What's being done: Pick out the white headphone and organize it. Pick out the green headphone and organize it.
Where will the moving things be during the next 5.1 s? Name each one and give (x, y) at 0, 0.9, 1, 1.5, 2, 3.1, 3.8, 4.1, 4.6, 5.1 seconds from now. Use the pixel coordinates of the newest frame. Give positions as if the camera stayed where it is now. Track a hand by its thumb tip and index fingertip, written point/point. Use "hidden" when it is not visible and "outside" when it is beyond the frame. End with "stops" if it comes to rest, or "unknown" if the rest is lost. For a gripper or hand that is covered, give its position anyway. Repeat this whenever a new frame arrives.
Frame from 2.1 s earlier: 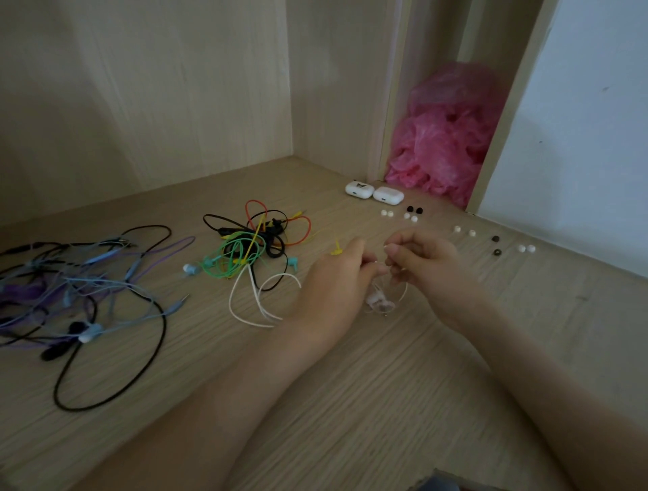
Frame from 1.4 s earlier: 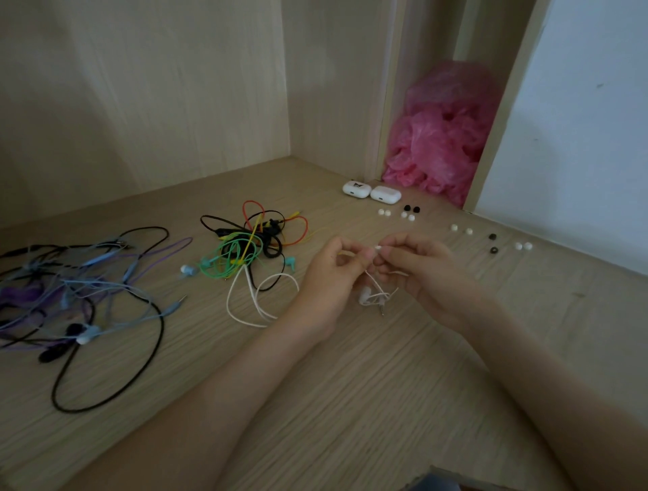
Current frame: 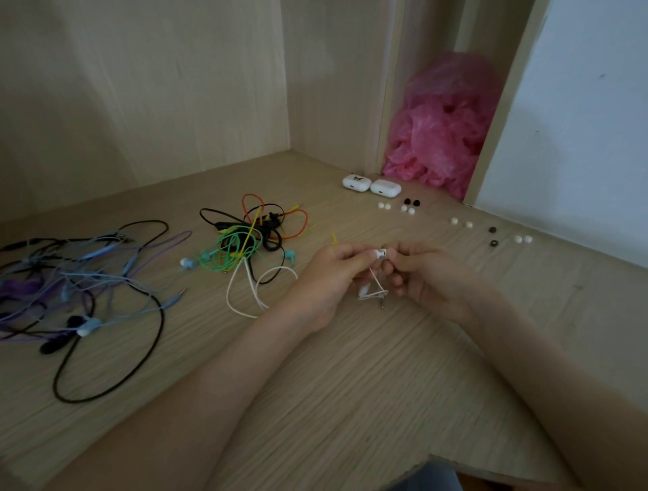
white wired earphones: (373, 288) (368, 287) (371, 290) (372, 293) (326, 291) (323, 307) (62, 235) (74, 264) (103, 279) (103, 279)
green wired earphones: (230, 249) (230, 249) (230, 249) (230, 249) (230, 249) (230, 249) (230, 249) (215, 256) (228, 221) (258, 172)
white silicone ear tip: (382, 253) (372, 243) (373, 242) hidden hidden hidden hidden hidden hidden hidden
left hand: (376, 255)/(386, 256) (367, 244)/(379, 249) (366, 244)/(379, 244) (377, 243)/(378, 248) (323, 229)/(339, 246) (326, 288)/(317, 300) (84, 158)/(85, 172) (43, 170)/(48, 178) (212, 224)/(196, 180) (221, 133)/(225, 147)
right hand: (382, 253)/(381, 262) (377, 243)/(376, 245) (379, 241)/(378, 240) (376, 240)/(373, 237) (368, 283)/(369, 267) (369, 295)/(374, 299) (164, 229)/(158, 200) (223, 260)/(216, 248) (226, 191)/(238, 210) (291, 169)/(285, 174)

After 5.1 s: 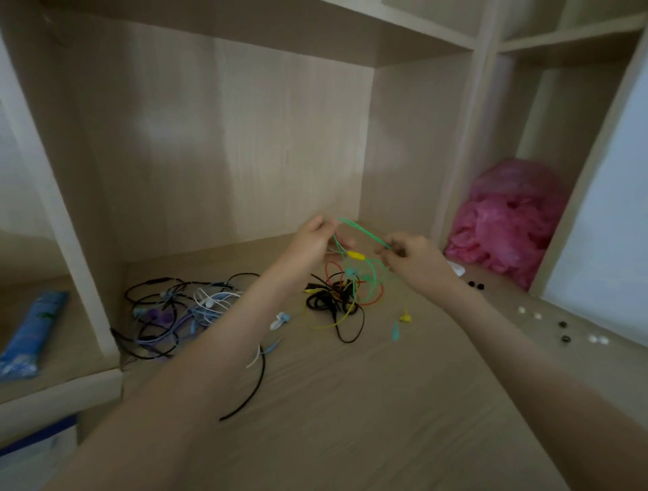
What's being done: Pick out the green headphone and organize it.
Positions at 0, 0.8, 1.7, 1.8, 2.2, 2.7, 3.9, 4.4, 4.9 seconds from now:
green wired earphones: (359, 253) (374, 242) (484, 365) (483, 368) (443, 357) (440, 350) (407, 363) (406, 359) (408, 345)
left hand: (334, 221)/(338, 233) (357, 208)/(365, 226) (485, 351)/(481, 328) (484, 350)/(480, 327) (475, 322)/(473, 323) (456, 275)/(464, 287) (457, 320)/(433, 300) (449, 343)/(450, 338) (469, 305)/(466, 300)
right hand: (382, 252)/(376, 254) (453, 234)/(455, 254) (463, 336)/(453, 326) (464, 332)/(451, 325) (471, 319)/(450, 322) (478, 329)/(471, 319) (488, 330)/(479, 318) (443, 340)/(436, 319) (460, 313)/(455, 299)

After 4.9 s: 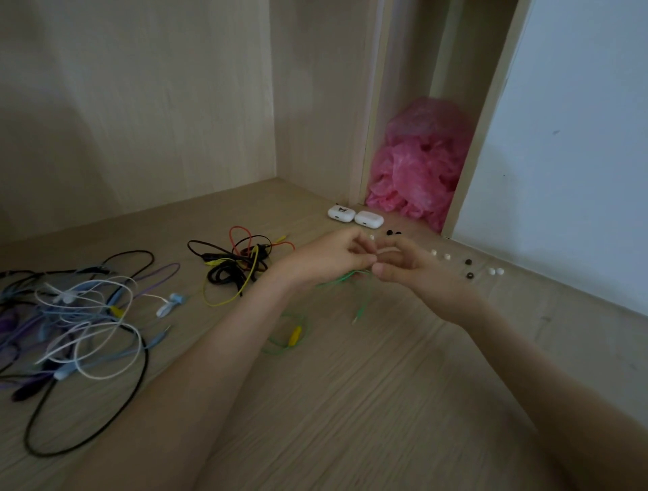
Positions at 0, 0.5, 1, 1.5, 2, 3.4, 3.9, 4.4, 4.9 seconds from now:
green wired earphones: (319, 309) (326, 302) (332, 294) (342, 292) (325, 309) (311, 298) (322, 312) (354, 309) (336, 294)
left hand: (378, 257)/(376, 251) (370, 265)/(361, 271) (329, 232)/(334, 247) (345, 240)/(352, 256) (328, 261)/(334, 261) (306, 220)/(318, 229) (363, 240)/(376, 288) (371, 276)/(369, 276) (307, 316)/(307, 295)
right hand: (370, 266)/(367, 251) (399, 270)/(393, 272) (435, 262)/(427, 247) (373, 278)/(376, 256) (405, 275)/(392, 272) (341, 234)/(342, 240) (372, 247)/(373, 249) (410, 299)/(405, 296) (381, 307)/(373, 299)

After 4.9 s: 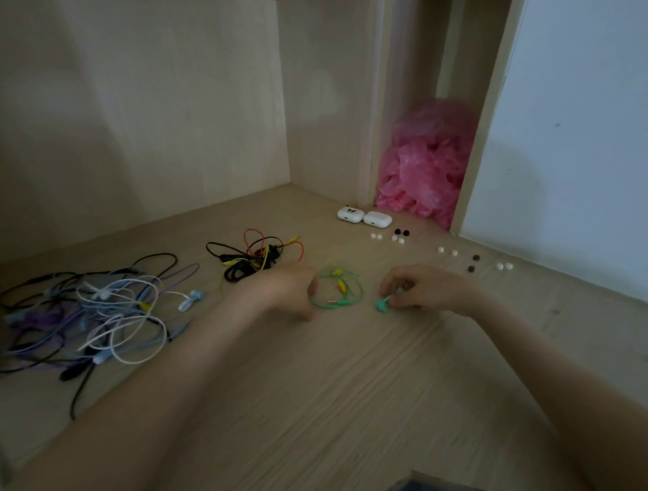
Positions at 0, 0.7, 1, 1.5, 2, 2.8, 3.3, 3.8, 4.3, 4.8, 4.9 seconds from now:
green wired earphones: (341, 290) (337, 314) (340, 316) (341, 323) (342, 319) (333, 320) (333, 322) (333, 323) (330, 318) stops
cream silicone ear tip: (455, 253) (454, 252) (453, 252) (453, 251) (389, 244) (331, 279) (333, 283) (329, 287) (326, 278) stops
left hand: (314, 310)/(314, 291) (361, 253)/(359, 265) (396, 256)/(397, 261) (397, 249)/(401, 258) (375, 254)/(378, 254) (328, 287)/(336, 283) (328, 286)/(334, 286) (325, 287)/(330, 285) (324, 283)/(334, 277) (323, 281)/(329, 274) (326, 281)/(335, 275)
right hand: (385, 301)/(378, 294) (391, 277)/(391, 271) (392, 262)/(387, 244) (455, 248)/(453, 245) (387, 244)/(386, 240) (334, 281)/(329, 285) (334, 282)/(327, 292) (332, 282)/(327, 288) (328, 279)/(329, 276) stops

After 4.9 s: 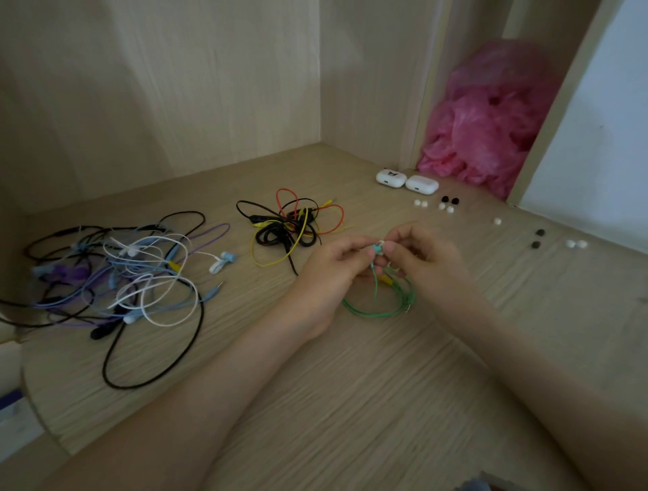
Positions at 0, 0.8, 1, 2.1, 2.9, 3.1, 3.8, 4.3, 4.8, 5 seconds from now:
right hand: (380, 243)/(380, 246) (385, 246)/(375, 253) (381, 250)/(375, 256) (382, 244)/(382, 243) (387, 245)/(379, 251) (378, 249)/(377, 255) (375, 251)/(377, 257) (374, 256)/(376, 251) (379, 248)/(381, 242) (372, 249)/(375, 247)

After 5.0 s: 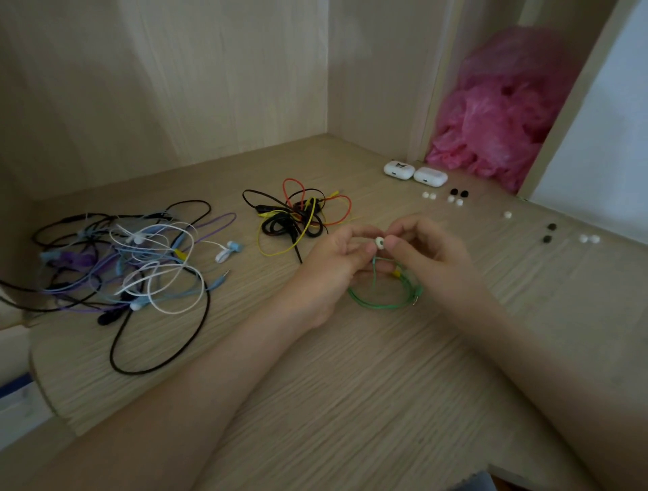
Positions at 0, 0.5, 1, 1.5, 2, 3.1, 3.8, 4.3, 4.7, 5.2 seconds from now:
cream silicone ear tip: (507, 215) (507, 215) (507, 215) hidden hidden (396, 248) (393, 255) stops
left hand: (377, 246)/(388, 237) (384, 239)/(389, 243) (436, 199)/(431, 196) (450, 209)/(451, 220) (444, 235)/(467, 250) (392, 240)/(391, 245) (389, 257)/(394, 252) (388, 253)/(398, 258) stops
right hand: (381, 239)/(384, 238) (378, 242)/(378, 239) (453, 212)/(450, 203) (511, 216)/(507, 209) (491, 215)/(486, 208) (395, 247)/(389, 250) (392, 250)/(389, 253) (394, 253)/(388, 257) (395, 258)/(389, 263) (396, 253)/(395, 257)

